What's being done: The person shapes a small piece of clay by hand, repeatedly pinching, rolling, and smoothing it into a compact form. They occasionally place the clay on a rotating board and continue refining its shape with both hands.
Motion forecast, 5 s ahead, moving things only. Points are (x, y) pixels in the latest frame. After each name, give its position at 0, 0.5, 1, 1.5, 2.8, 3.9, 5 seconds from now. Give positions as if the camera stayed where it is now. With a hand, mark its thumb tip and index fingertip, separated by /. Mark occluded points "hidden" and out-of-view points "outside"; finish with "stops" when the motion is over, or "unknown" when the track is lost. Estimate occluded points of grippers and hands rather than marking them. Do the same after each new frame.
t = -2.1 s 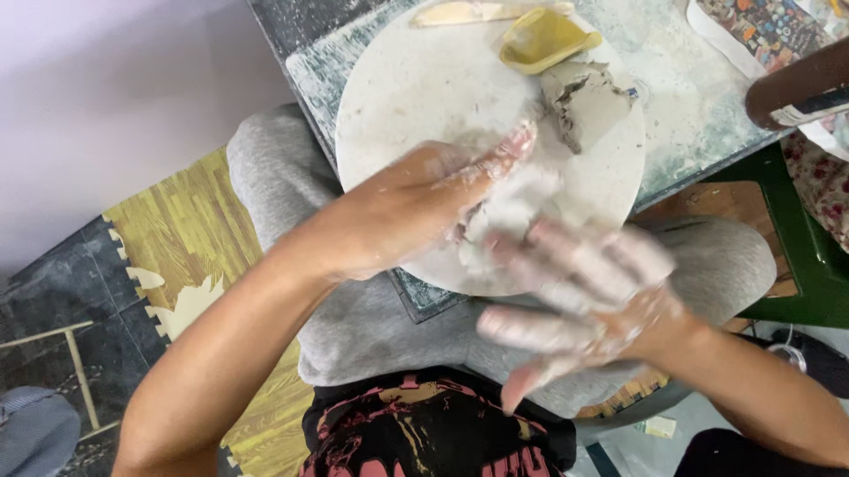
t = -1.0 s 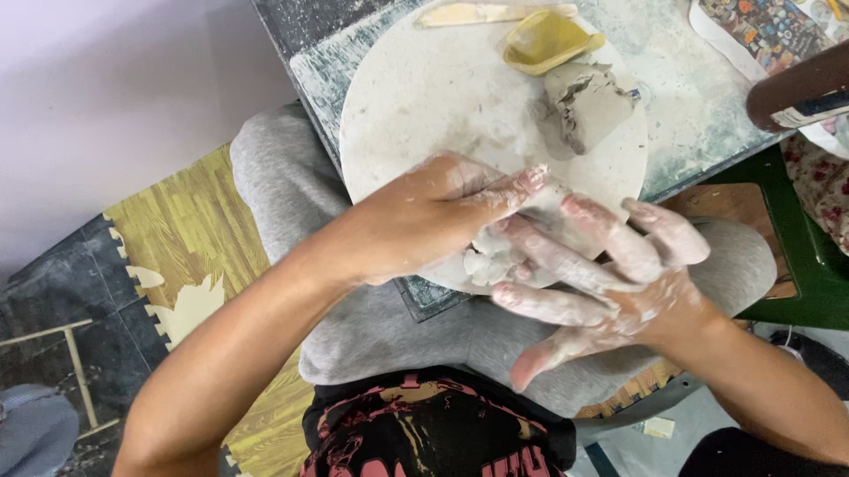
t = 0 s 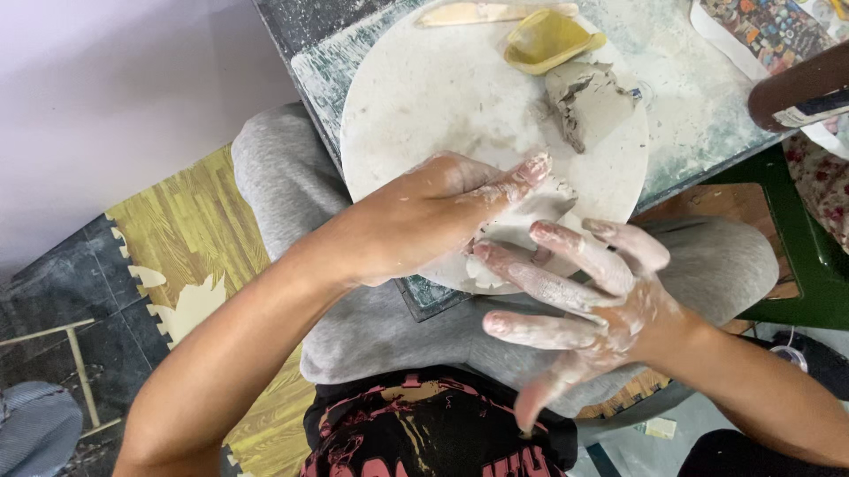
flat oblong piece of pale clay: (521, 223) (514, 225) (501, 214) (498, 274) (497, 276) (483, 266) (412, 82)
left hand: (527, 195)/(541, 215) (524, 216)/(537, 205) (483, 261)/(508, 188) (491, 324)/(505, 250) (488, 296)/(493, 260) (473, 291)/(482, 244) (379, 90)/(410, 23)
right hand: (524, 428)/(483, 306) (515, 366)/(523, 283) (520, 283)/(542, 270) (546, 326)/(588, 346) (529, 288)/(546, 249) (526, 259)/(534, 219) outside

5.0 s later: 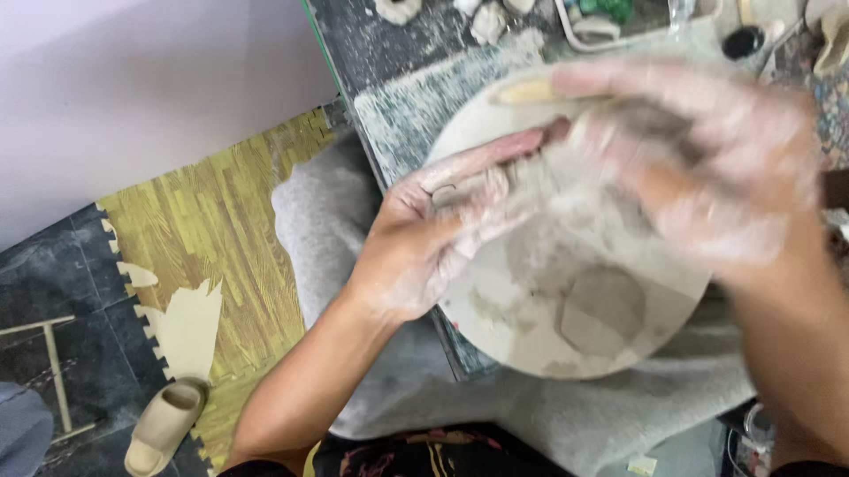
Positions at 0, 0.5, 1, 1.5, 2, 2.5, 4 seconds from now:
flat oblong piece of pale clay: (511, 186) outside outside (416, 7) (399, 11) (421, 23) (537, 179)
left hand: (484, 196)/(510, 122) outside outside outside outside (307, 28)/outside (417, 164)/(534, 109)
right hand: (580, 124)/(573, 76) outside (480, 3)/outside (483, 18)/outside (428, 62)/outside (449, 160)/(404, 53) (530, 331)/(552, 331)

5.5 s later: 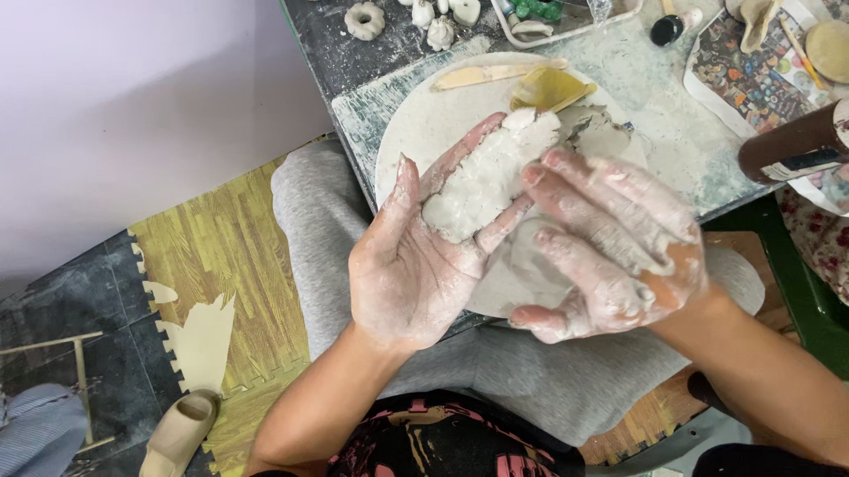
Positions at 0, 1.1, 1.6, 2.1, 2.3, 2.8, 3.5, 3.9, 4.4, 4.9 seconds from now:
flat oblong piece of pale clay: (491, 175) (494, 190) (493, 193) (491, 196) (511, 183) (480, 204) (477, 208) (503, 187) (488, 202) (482, 208)
left hand: (399, 160)/(497, 125) (399, 184)/(487, 134) (393, 192)/(490, 148) (399, 195)/(495, 149) (399, 192)/(503, 148) (391, 191)/(482, 140) (391, 198)/(486, 145) (390, 202)/(497, 150) (400, 202)/(488, 149) (437, 209)/(487, 170)
right hand: (505, 320)/(535, 220) (500, 361)/(499, 246) (501, 372)/(505, 246) (494, 363)/(510, 248) (498, 368)/(500, 240) (486, 378)/(489, 235) (474, 366)/(488, 222) (479, 370)/(492, 216) (476, 374)/(508, 222) (486, 334)/(526, 213)

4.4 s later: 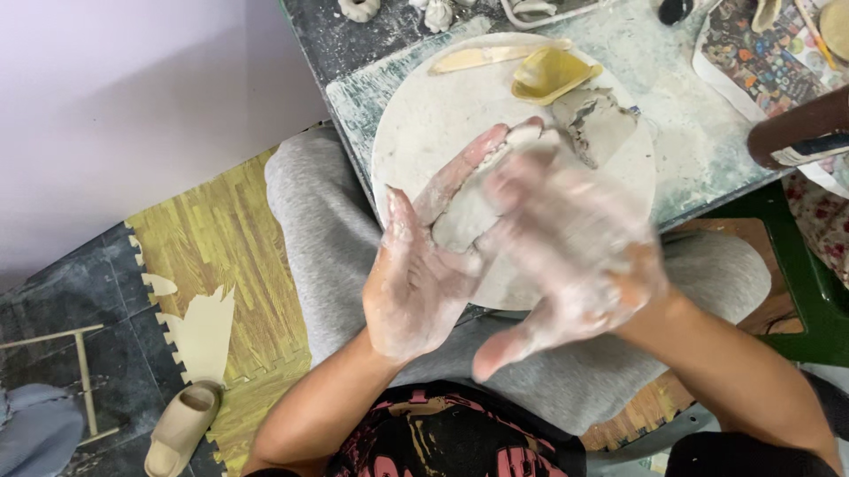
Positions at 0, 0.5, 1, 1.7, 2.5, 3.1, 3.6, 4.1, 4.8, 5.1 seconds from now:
flat oblong piece of pale clay: (484, 192) (478, 199) (479, 201) (479, 205) (451, 242) (456, 248) (462, 251) (459, 251) (467, 247) (476, 241)
left hand: (392, 193)/(484, 137) (431, 200)/(483, 160) (443, 200)/(485, 156) (442, 206)/(484, 163) (476, 244)/(453, 173) (485, 247)/(473, 192) (475, 246)/(470, 196) (472, 241)/(463, 179) (458, 236)/(453, 175) (449, 229)/(455, 172)
right hand: (473, 369)/(503, 212) (483, 328)/(523, 202) (466, 339)/(509, 203) (468, 330)/(505, 199) (501, 240)/(533, 195) (518, 254)/(532, 230) (523, 245)/(532, 226) (514, 246)/(532, 223) (486, 308)/(514, 230) (459, 343)/(480, 270)

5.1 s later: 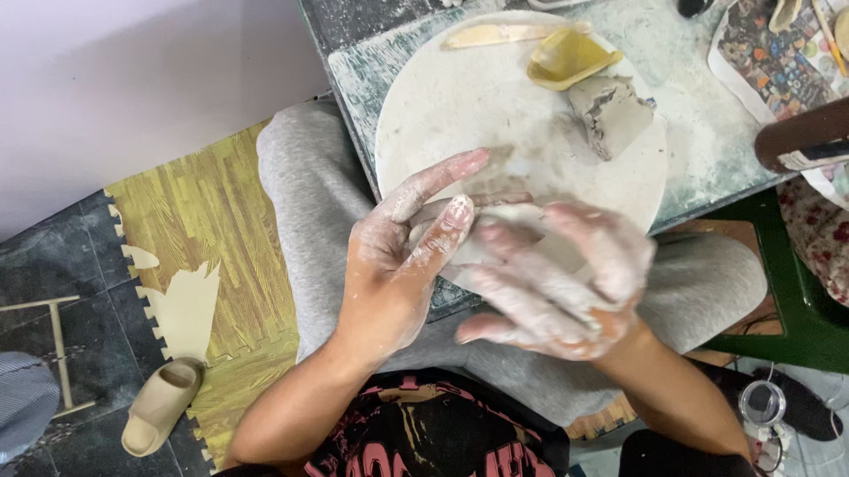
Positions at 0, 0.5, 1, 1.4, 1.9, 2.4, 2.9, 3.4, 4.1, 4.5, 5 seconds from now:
flat oblong piece of pale clay: (488, 233) (475, 245) (476, 250) (485, 267) (489, 271) (492, 244) (502, 235) (513, 224) (514, 224) (520, 223) (533, 230)
left hand: (461, 218)/(470, 158) (498, 276)/(497, 178) (510, 277)/(507, 186) (523, 304)/(531, 204) (523, 309)/(532, 206) (497, 259)/(489, 187) (487, 221)/(493, 175) (494, 214)/(499, 167) (490, 230)/(494, 194) (505, 220)/(512, 175) (515, 220)/(525, 188)
right hand: (461, 338)/(492, 264) (541, 278)/(584, 226) (552, 297)/(596, 229) (553, 328)/(576, 223) (551, 332)/(541, 214) (546, 240)/(585, 203) (533, 192)/(550, 141) (544, 201)/(571, 137) (531, 217)/(560, 169) (536, 220)/(551, 178) (548, 198)/(557, 171)

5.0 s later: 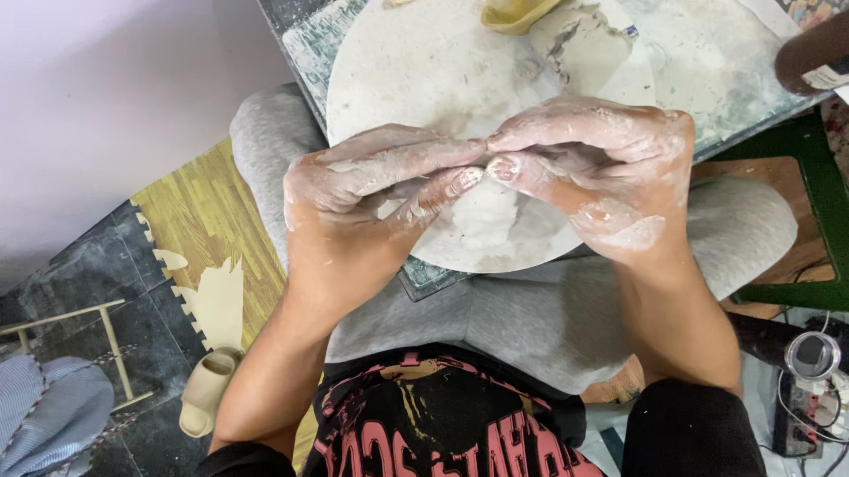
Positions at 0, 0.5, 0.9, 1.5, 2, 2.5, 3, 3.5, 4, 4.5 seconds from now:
flat oblong piece of pale clay: (483, 201) (476, 184) (470, 202) (489, 199) (480, 200) (479, 201) (480, 202) (486, 192) (485, 199) (497, 204)
left hand: (465, 192)/(464, 155) (449, 204)/(423, 129) (460, 216)/(452, 188) (465, 225)/(470, 191) (461, 220)/(451, 180) (465, 222)/(462, 187) (464, 217)/(457, 186) (483, 250)/(472, 172) (490, 241)/(470, 171) (481, 256)/(485, 164)
right hand: (499, 164)/(503, 133) (503, 183)/(507, 146) (486, 203)/(491, 172) (495, 219)/(504, 129) (504, 198)/(523, 125) (501, 204)/(513, 160) (493, 201)/(504, 164) (513, 177)/(522, 130) (507, 184)/(514, 142) (491, 198)/(510, 119)

